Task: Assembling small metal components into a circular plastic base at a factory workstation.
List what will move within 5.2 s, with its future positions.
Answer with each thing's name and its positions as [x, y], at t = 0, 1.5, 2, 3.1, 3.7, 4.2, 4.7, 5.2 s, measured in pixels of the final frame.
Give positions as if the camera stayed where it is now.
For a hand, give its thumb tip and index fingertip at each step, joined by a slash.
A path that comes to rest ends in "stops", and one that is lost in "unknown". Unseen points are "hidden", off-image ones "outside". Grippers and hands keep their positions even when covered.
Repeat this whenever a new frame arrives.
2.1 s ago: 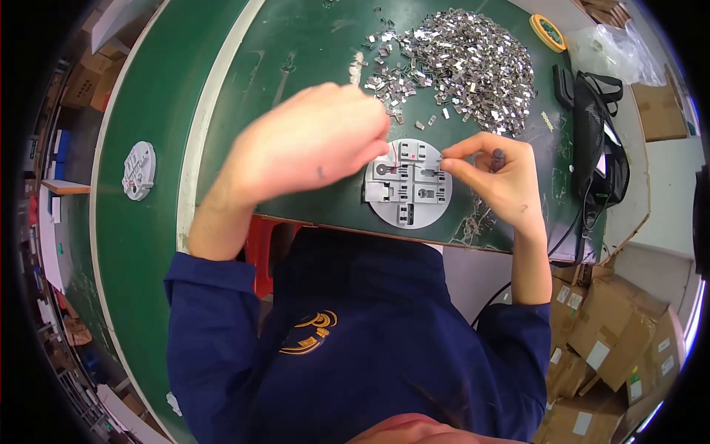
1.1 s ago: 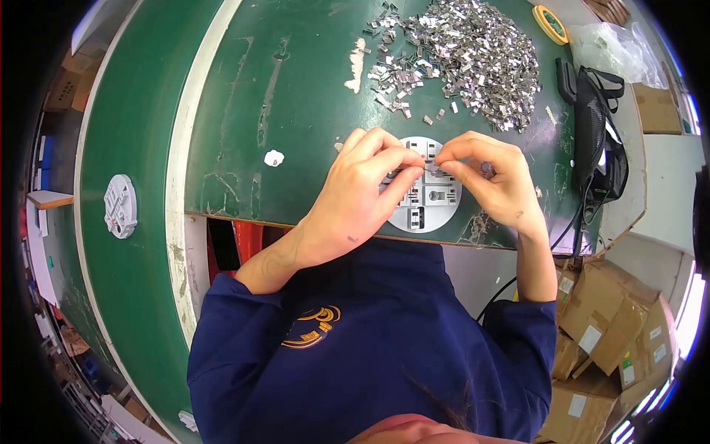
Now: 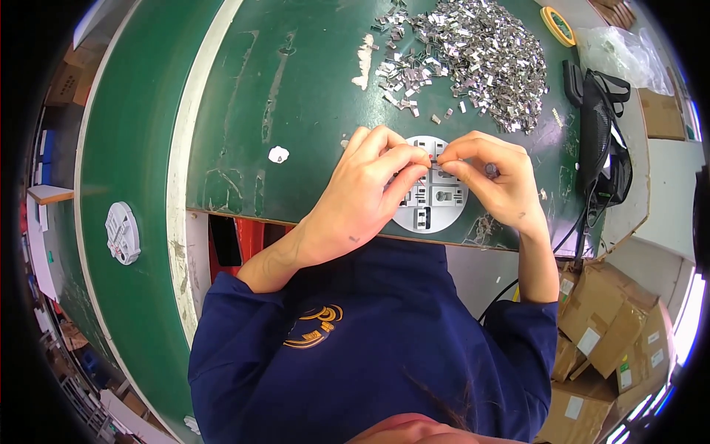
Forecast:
small screwdriver: [491, 171] [520, 147] [513, 119] [488, 211] [466, 225] [467, 225] [465, 223] [476, 185]
small metal clip: hidden [446, 106] [446, 106] [435, 162] [431, 162] [431, 160] [431, 160] [422, 169]
left hand: [418, 172]/[423, 160] [419, 236]/[416, 141] [418, 231]/[415, 140] [415, 171]/[423, 159] stops
right hand: [448, 166]/[444, 158] [488, 108]/[483, 172] [476, 103]/[476, 114] [443, 177]/[447, 159] [438, 179]/[442, 163] [442, 181]/[442, 162] [445, 182]/[442, 163] [439, 178]/[441, 166]

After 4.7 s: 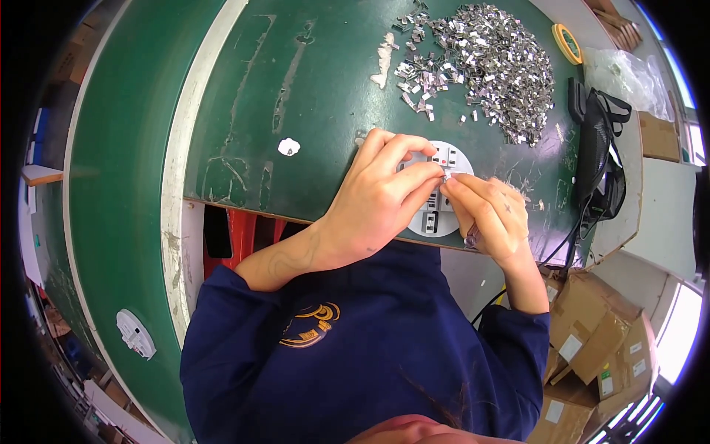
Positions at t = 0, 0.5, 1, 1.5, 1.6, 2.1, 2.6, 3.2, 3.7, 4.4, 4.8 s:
round grey plastic base: [433, 189] [433, 189] [433, 189] [433, 189] [433, 189] [433, 189] [433, 189] [118, 76] [114, 162] stops
small screwdriver: [472, 238] [485, 201] [470, 199] [465, 196] [457, 202] [550, 208] [547, 196] [514, 178] [465, 206] [485, 173] [510, 125]
small metal clip: [446, 175] [435, 184] [430, 183] [429, 183] [430, 185] hidden hidden hidden hidden hidden hidden
right hand: [453, 195]/[455, 178] [449, 191]/[452, 180] [449, 190]/[444, 181] [446, 191]/[447, 185] [442, 189]/[448, 189] [541, 168]/[510, 219] [534, 161]/[506, 206] [497, 156]/[494, 171] [466, 183]/[470, 172] [469, 160]/[469, 143] [485, 123]/[482, 113]

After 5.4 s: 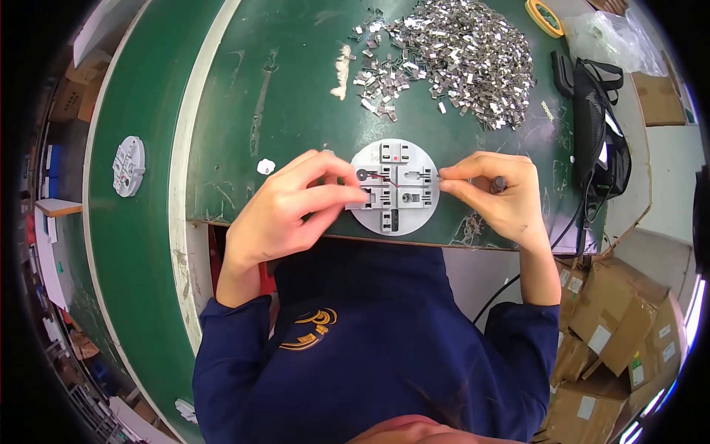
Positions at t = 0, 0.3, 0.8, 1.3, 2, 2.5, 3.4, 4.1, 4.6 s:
small screwdriver: [498, 184] [474, 188] [460, 184] [442, 181] [416, 195] [483, 95] [456, 99] [461, 141] [464, 211]
small metal clip: [436, 178] [411, 178] [400, 175] [391, 168] hidden hidden hidden hidden hidden
small metal clip: hidden hidden hidden hidden hidden hidden hidden [393, 136] [418, 177]
left hand: [340, 203]/[361, 196] [375, 185]/[387, 177] [379, 180]/[388, 171] [373, 177]/[379, 165] [379, 169]/[381, 157] [394, 222]/[386, 124] [389, 233]/[376, 141] [377, 148]/[385, 137] [388, 176]/[394, 160]
right hand: [448, 183]/[444, 174] [430, 185]/[426, 177] [417, 179]/[411, 172] [410, 172]/[405, 165] [412, 175]/[402, 168] [446, 60]/[453, 136] [416, 86]/[426, 102] [406, 144]/[402, 133] [423, 182]/[425, 172]

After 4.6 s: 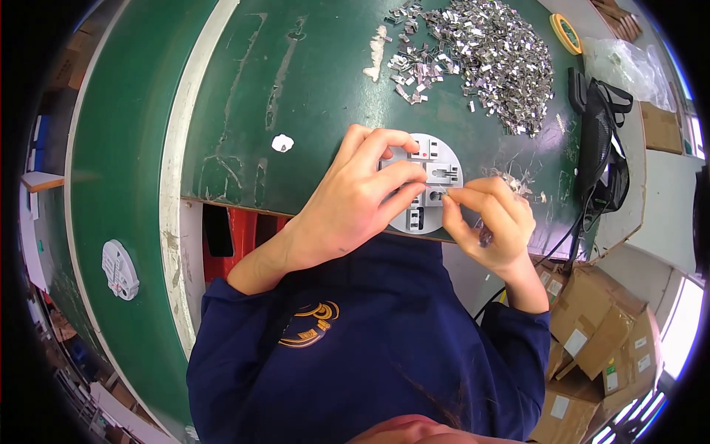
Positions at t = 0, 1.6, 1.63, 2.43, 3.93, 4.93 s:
small screwdriver: [486, 234] [466, 198] [463, 198] [419, 190] [501, 168] [503, 144]
small metal clip: [444, 194] [425, 174] [423, 174] hidden hidden hidden
left hand: [412, 188]/[423, 175] [403, 179]/[403, 168] [402, 178]/[402, 168] [399, 176]/[397, 165] [404, 233]/[401, 133] [440, 108]/[431, 86]
right hand: [447, 197]/[454, 192] [449, 180]/[448, 174] [448, 181]/[446, 175] [436, 181]/[430, 170] [464, 139]/[467, 197] [544, 82]/[531, 129]

